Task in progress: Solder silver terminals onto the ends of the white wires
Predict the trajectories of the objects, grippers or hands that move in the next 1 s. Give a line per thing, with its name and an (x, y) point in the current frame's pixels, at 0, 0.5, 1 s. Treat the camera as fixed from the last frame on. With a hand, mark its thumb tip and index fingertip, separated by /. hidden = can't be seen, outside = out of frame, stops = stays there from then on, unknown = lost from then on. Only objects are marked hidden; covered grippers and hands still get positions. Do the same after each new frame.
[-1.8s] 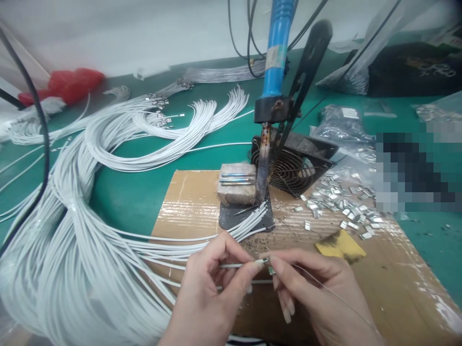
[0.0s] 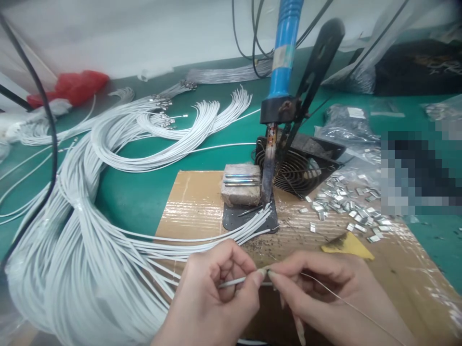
white wire: (232, 283) (225, 281) (232, 265)
left hand: (269, 270)/(254, 283) (267, 255)/(253, 267) (266, 253)/(256, 261)

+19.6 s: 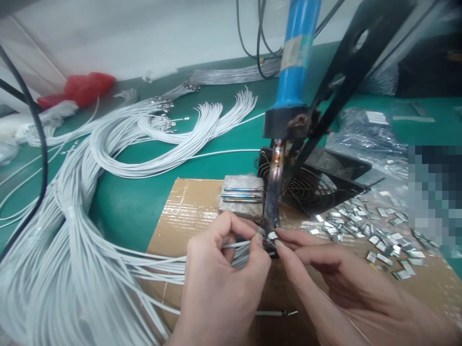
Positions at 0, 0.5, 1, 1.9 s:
left hand: (259, 241)/(259, 246) (259, 241)/(259, 246) (261, 243)/(261, 252) (261, 248)/(262, 259)

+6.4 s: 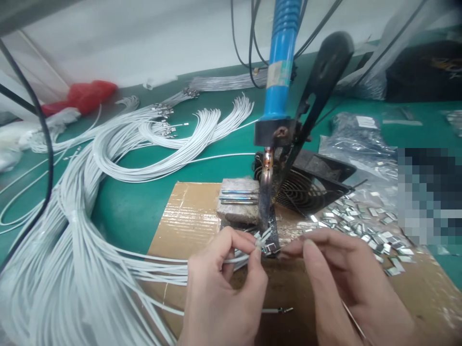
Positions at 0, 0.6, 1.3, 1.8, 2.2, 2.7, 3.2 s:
white wire: (235, 259) (242, 297) (237, 317) (235, 332) stops
thin solder wire: (350, 315) (340, 336) outside outside outside outside outside
small silver terminal: (271, 248) (274, 279) (274, 293) (272, 303) (272, 305) (272, 306) (274, 309)
left hand: (256, 251)/(258, 264) (248, 287)/(259, 308) (250, 301)/(259, 327) (248, 316)/(259, 344) (252, 319)/outside stops
right hand: (307, 249)/(299, 246) (284, 272)/(280, 282) (277, 280)/(279, 305) (274, 285)/(284, 330) (272, 287)/(282, 327) (276, 289)/(283, 329) (279, 297)/(280, 324)

